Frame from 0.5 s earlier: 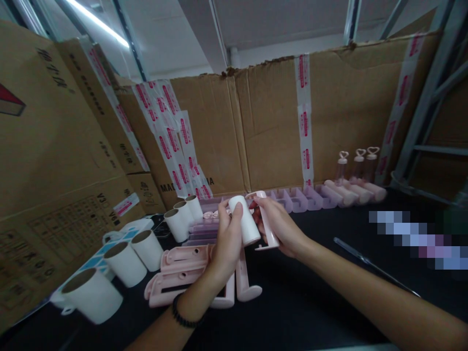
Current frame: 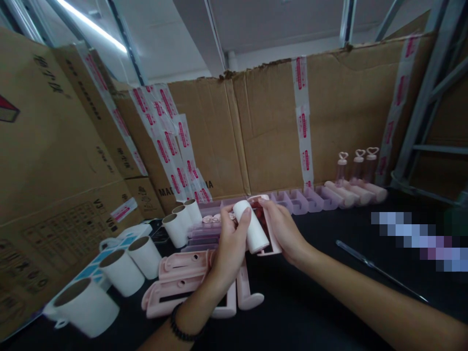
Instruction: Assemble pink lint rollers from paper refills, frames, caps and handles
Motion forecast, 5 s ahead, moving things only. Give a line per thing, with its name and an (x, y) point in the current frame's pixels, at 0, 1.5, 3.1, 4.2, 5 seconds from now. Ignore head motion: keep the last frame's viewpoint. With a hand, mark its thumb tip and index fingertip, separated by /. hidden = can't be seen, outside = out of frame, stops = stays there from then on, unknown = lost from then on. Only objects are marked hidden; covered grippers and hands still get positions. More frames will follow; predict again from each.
white paper refill roll: (252, 227) (258, 239) hidden (217, 220) (222, 220)
pink roller frame: (271, 226) (272, 242) hidden (231, 218) (234, 218)
left hand: (248, 209)/(241, 208) (263, 221)/(258, 198) unknown
right hand: (259, 201)/(251, 209) (265, 195)/(259, 205) (232, 248)/(233, 245) (260, 216)/(256, 211) (262, 221)/(255, 211)

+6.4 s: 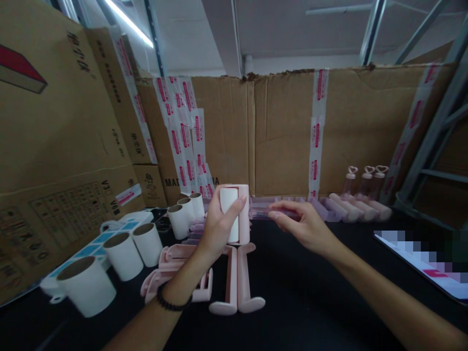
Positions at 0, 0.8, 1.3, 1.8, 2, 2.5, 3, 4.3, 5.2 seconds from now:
white paper refill roll: (230, 214) (231, 213) (259, 232) (237, 231) (227, 231) hidden hidden hidden hidden
pink roller frame: (244, 214) (244, 215) (266, 220) (232, 227) (217, 237) (214, 257) (213, 274) (209, 292) (210, 295)
translucent purple handle: (285, 213) (284, 213) (278, 195) (213, 186) (208, 186) (233, 194) (245, 209) hidden hidden
pink heart-loop handle cap: hidden hidden hidden hidden hidden (244, 185) (254, 203) (266, 221) (270, 228)
left hand: (248, 198)/(236, 194) (249, 198)/(236, 194) (260, 213)/(252, 203) (230, 192)/(225, 190) (214, 180)/(221, 190) (242, 195)/(244, 202) (258, 212)/(264, 215) (272, 236)/(278, 237) (277, 242)/(275, 246)
right hand: (269, 216)/(265, 217) (267, 212)/(266, 221) (269, 182)/(282, 189) (241, 185)/(247, 195) (234, 204)/(238, 205) (245, 171)/(253, 182) (248, 193)/(264, 209) (263, 217)/(278, 228) (270, 225)/(281, 236)

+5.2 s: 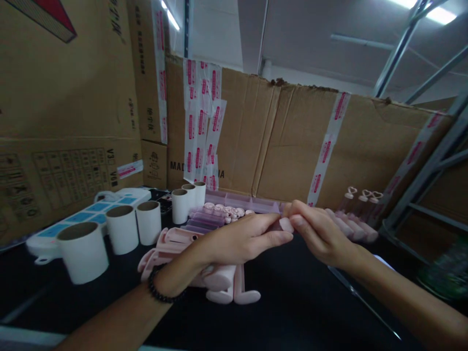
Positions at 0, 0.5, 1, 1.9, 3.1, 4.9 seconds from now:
white paper refill roll: hidden hidden (210, 217) (255, 226) (261, 218) (270, 240)
pink roller frame: (221, 277) (217, 277) (220, 209) (248, 212) (250, 209) (262, 223)
translucent purple handle: hidden hidden hidden (238, 188) (231, 193) (242, 202)
pink heart-loop handle cap: (286, 224) (284, 222) (272, 206) (226, 159) (214, 175) (222, 180)
translucent purple roller cover: hidden hidden hidden (327, 223) (292, 228) (276, 239)
left hand: (292, 238)/(287, 243) (293, 234)/(286, 241) (275, 214)/(264, 208) (245, 176)/(242, 178) (234, 175)/(237, 184) (245, 184)/(242, 187)
right hand: (289, 221)/(296, 234) (284, 214)/(296, 231) (274, 189)/(281, 212) (331, 230)/(329, 220) (311, 209)/(310, 196) (287, 212)/(282, 206)

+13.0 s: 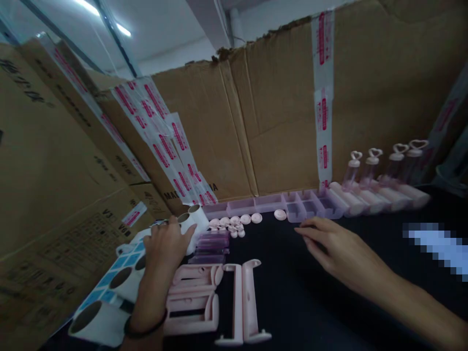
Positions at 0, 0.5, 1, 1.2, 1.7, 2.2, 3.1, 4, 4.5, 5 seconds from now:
white paper refill roll: (167, 232) (150, 236) (238, 229) (235, 224) (235, 231) (245, 230) (251, 233) (260, 278) (255, 253) (223, 239)
round pink end cap: hidden hidden hidden hidden (279, 225) (273, 228) (276, 237) (269, 308) (256, 280) hidden
left hand: (191, 224)/(175, 225) (173, 220)/(163, 209) (221, 214)/(229, 210) (218, 213)/(224, 210) (221, 222)/(224, 217) (230, 222)/(232, 216) (236, 224)/(239, 220) (249, 237)/(254, 227) (257, 244)/(262, 234) (227, 225)/(235, 228)
right hand: (309, 238)/(296, 233) (275, 222)/(275, 223) (277, 221)/(272, 216) (274, 221)/(271, 220) (278, 232)/(281, 221) (272, 240)/(272, 217) (274, 244)/(274, 204) (258, 331)/(256, 232) (252, 290)/(259, 219) (275, 231)/(279, 223)

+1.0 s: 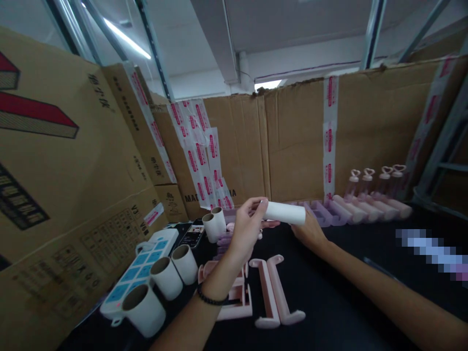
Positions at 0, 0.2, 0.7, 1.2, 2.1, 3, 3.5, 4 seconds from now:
white paper refill roll: (284, 213) (278, 211) (273, 220) (280, 220) (286, 222) (300, 253) (294, 235) (264, 225)
round pink end cap: hidden hidden (303, 220) (301, 220) (309, 224) (310, 277) (295, 258) hidden
left hand: (269, 202)/(269, 202) (263, 203)/(262, 203) (261, 212)/(258, 211) (268, 212)/(264, 211) (274, 214)/(271, 214) (285, 224)/(284, 220) (293, 230)/(292, 225) (267, 214)/(268, 220)
right hand: (294, 222)/(289, 219) (293, 221)/(290, 221) (303, 226)/(304, 217) (300, 230)/(300, 211) (305, 231)/(307, 197) (302, 296)/(299, 214) (291, 267)/(297, 207) (295, 230)/(296, 224)

